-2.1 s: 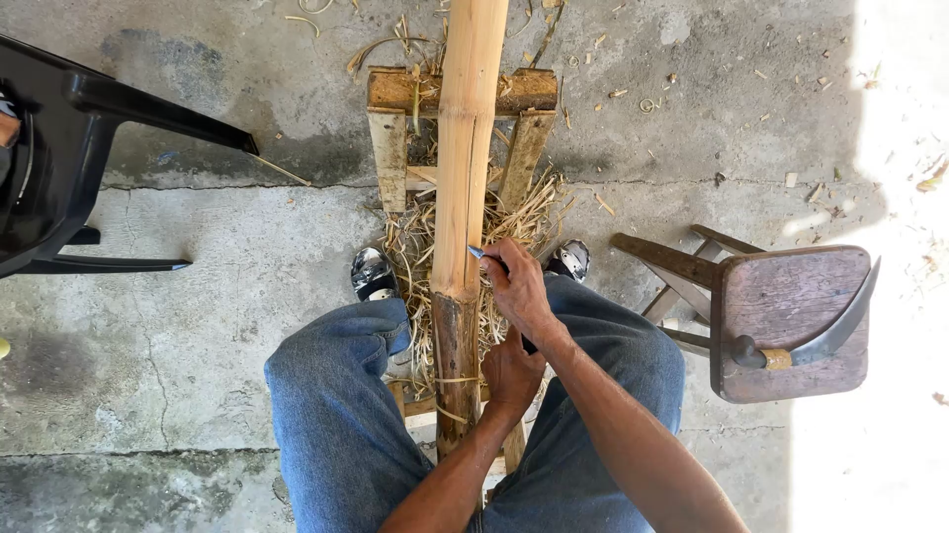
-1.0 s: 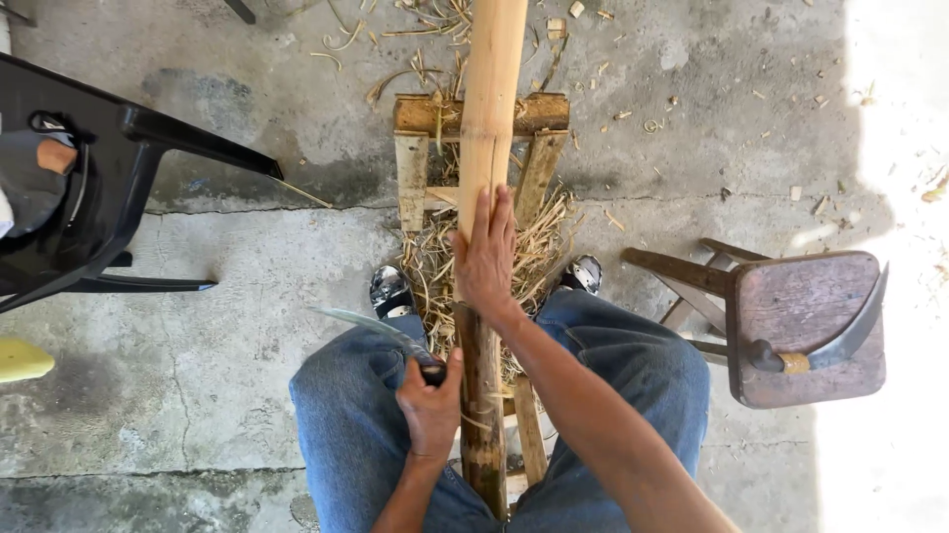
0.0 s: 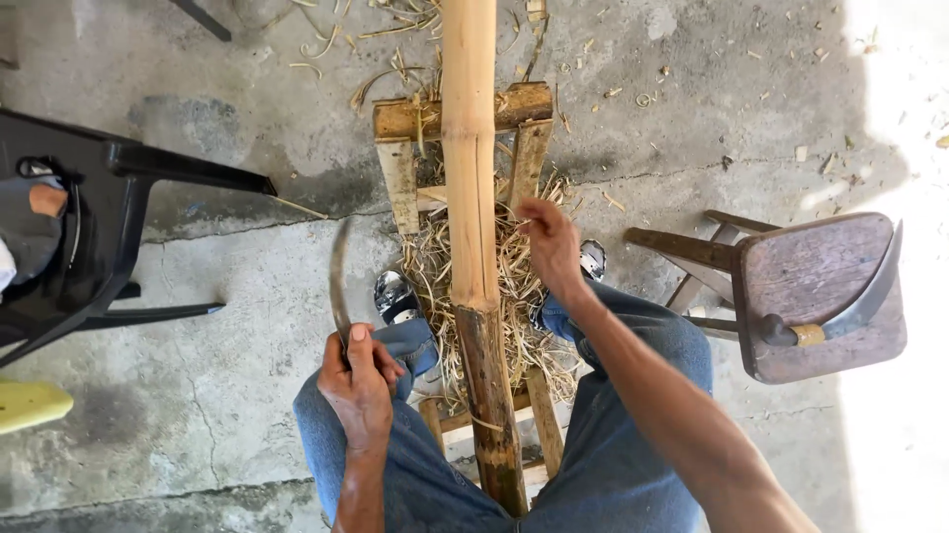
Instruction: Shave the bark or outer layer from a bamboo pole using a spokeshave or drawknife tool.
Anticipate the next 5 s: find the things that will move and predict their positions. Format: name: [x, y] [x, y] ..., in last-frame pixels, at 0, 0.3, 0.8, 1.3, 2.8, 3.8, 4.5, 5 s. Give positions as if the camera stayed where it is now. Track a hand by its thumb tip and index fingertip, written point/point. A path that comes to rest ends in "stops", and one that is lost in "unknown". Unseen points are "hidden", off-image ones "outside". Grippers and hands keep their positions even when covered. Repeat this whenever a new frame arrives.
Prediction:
curved knife with dark handle: [338, 296] [411, 283] [413, 273] [410, 291] [435, 329] [459, 257] [471, 295] [465, 283]
left hand: [357, 330]/[375, 334] [405, 308]/[424, 328] [414, 286]/[426, 306] [411, 306]/[423, 328] [412, 357]/[423, 372] [445, 277]/[438, 305] [455, 309]/[450, 331] [451, 298]/[442, 320]
right hand: [534, 219]/[524, 203] [378, 284]/[383, 265] [397, 218]/[421, 244] [401, 239]/[417, 261] [457, 284]/[464, 291] [502, 242]/[507, 244] [516, 283]/[528, 289] [511, 259]/[521, 270]

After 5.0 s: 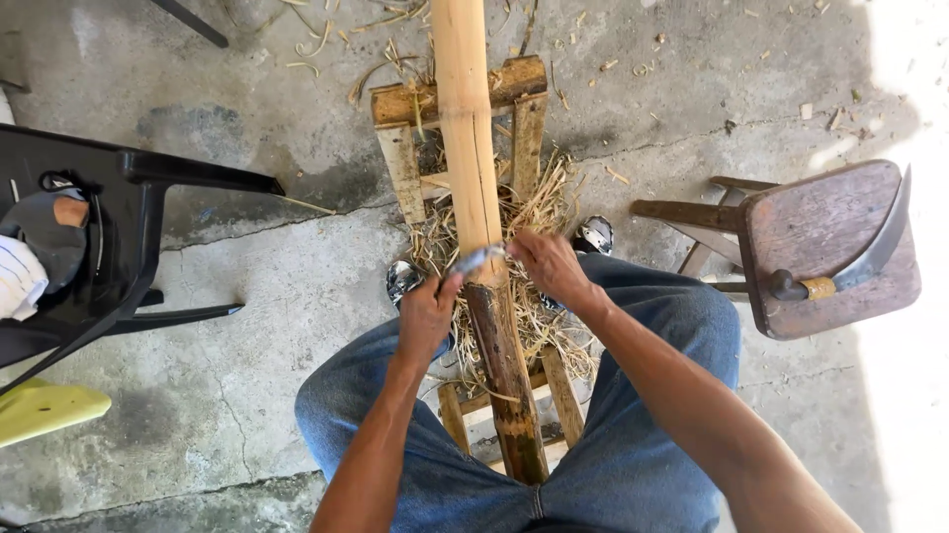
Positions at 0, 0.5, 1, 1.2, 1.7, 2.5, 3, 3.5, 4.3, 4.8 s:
curved knife with dark handle: [469, 264] [459, 145] [471, 228] [477, 277] [465, 174] [465, 27] [461, 73] [463, 28] [464, 135] outside
left hand: [456, 279]/[448, 301] [445, 160]/[433, 187] [454, 241]/[446, 265] [460, 286]/[446, 304] [451, 182]/[441, 205] [452, 29]/[430, 62] [451, 74]/[423, 103] [449, 25]/[421, 60] [448, 136]/[429, 159] outside/[423, 13]
right hand: [512, 237]/[523, 248] [500, 136]/[505, 145] [512, 214]/[515, 220] [517, 286]/[533, 291] [508, 160]/[520, 176] [507, 28]/[520, 46] [502, 72]/[514, 93] [506, 29]/[511, 48] [507, 155]/[516, 155] outside

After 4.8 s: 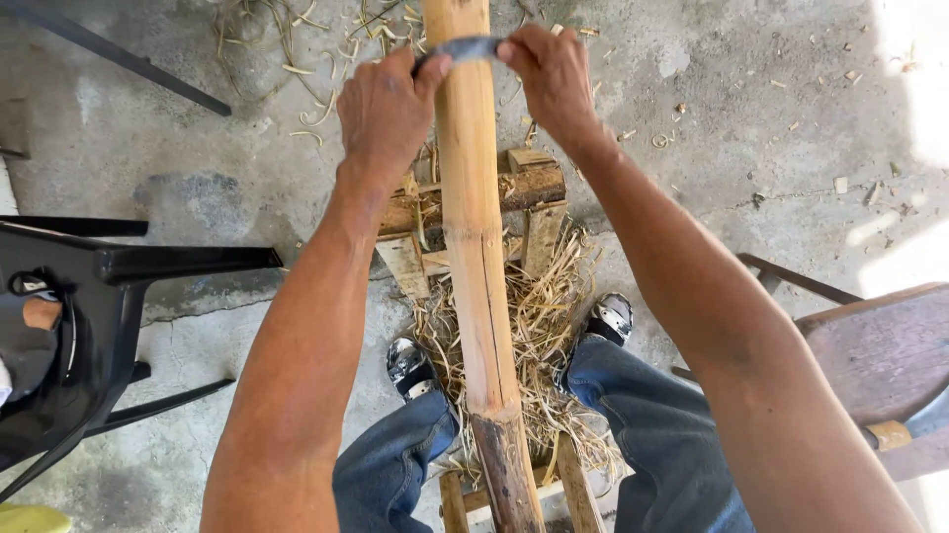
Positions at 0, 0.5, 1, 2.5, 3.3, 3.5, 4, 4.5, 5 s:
curved knife with dark handle: [461, 49] [473, 296] [440, 16] [464, 168] [487, 258] [483, 259] [474, 304] [472, 292] [485, 346]
left hand: [450, 54]/[415, 89] [458, 282]/[443, 300] [422, 31]/[398, 66] [444, 178]/[428, 192] [462, 262]/[444, 279] [458, 276]/[449, 285] [458, 323]/[442, 332] [455, 308]/[451, 315] [471, 368]/[460, 381]
right hand: [500, 36]/[512, 45] [526, 275]/[528, 289] [485, 8]/[505, 20] [539, 173]/[539, 189] [543, 253]/[554, 266] [544, 265]/[556, 276] [524, 298]/[534, 306] [514, 296]/[527, 293] [517, 329]/[533, 329]

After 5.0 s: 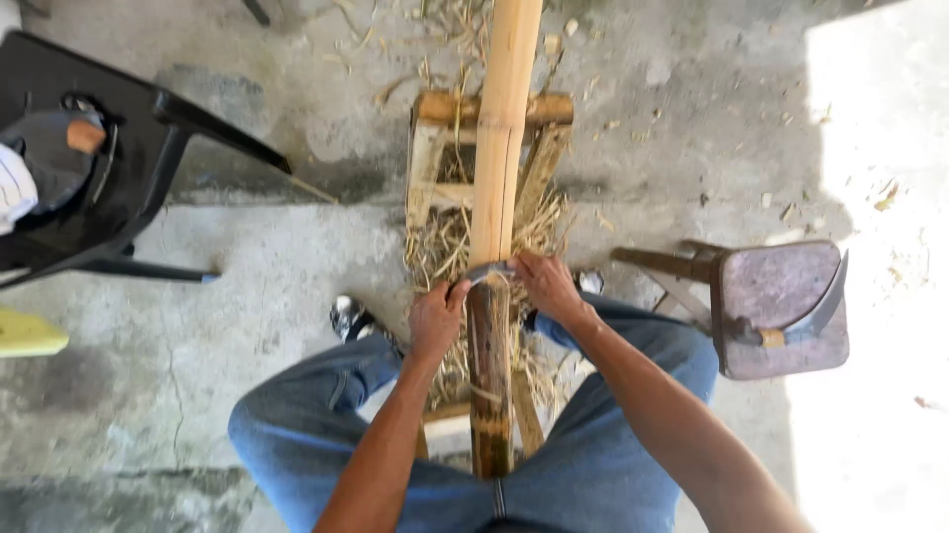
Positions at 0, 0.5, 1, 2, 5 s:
curved knife with dark handle: [480, 271] [479, 252] [479, 281] [377, 350] hidden
partly shaved bamboo pole: [494, 192] [494, 192] [494, 192] [494, 192] [460, 153]
left hand: [467, 284]/[450, 304] [465, 263]/[461, 286] [463, 292]/[452, 314] [414, 345]/[404, 349] unknown
right hand: [511, 256]/[520, 267] [509, 240]/[516, 251] [510, 262]/[518, 272] [539, 308]/[549, 307] [460, 331]/[497, 308]

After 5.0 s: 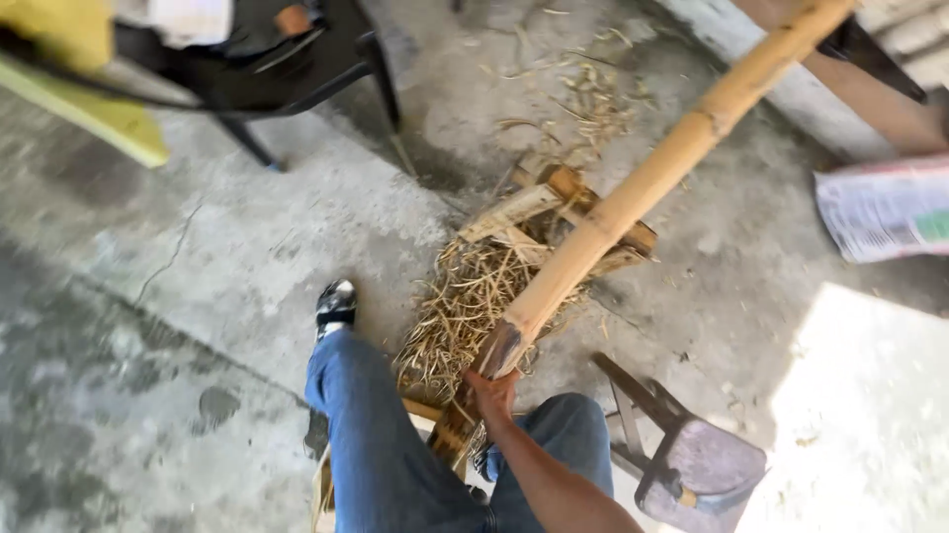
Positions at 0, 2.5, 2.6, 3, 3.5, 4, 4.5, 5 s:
curved knife with dark handle: hidden hidden hidden hidden [252, 273] [458, 352] [479, 335] [488, 309]
partly shaved bamboo pole: [586, 244] [604, 221] [604, 222] [616, 231] [621, 246] [612, 251] [621, 238] [640, 242]
right hand: [470, 359]/[506, 359] [552, 268]/[544, 267] [552, 268]/[546, 270] [558, 272]/[552, 272] [564, 285]/[549, 287] [558, 285]/[545, 292] [571, 269]/[559, 269] [650, 330]/[643, 327]

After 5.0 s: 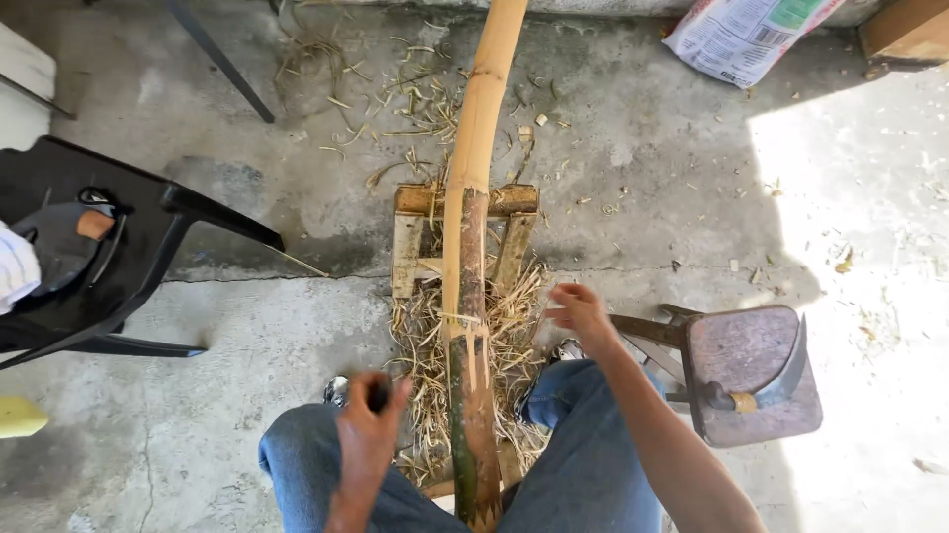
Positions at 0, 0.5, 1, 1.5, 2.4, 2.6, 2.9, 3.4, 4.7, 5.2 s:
curved knife with dark handle: [378, 392] [478, 228] [469, 172] [462, 254] [461, 262] [463, 319] [461, 162] [455, 255] [456, 319] [459, 153]
left hand: [406, 389]/[384, 388] [464, 227]/[439, 221] [458, 173]/[436, 190] [444, 241]/[424, 244] [451, 269]/[431, 279] [449, 318]/[430, 330] [449, 164]/[433, 175] [443, 258]/[428, 268] [438, 313]/[422, 320] [445, 163]/[427, 168]
right hand: [557, 289]/[555, 287] [518, 214]/[512, 215] [503, 175]/[510, 195] [500, 261]/[506, 275] [497, 269]/[505, 281] [499, 331]/[505, 342] [492, 164]/[493, 174] [494, 258]/[498, 263] [498, 313]/[508, 327] [487, 155]/[496, 167]

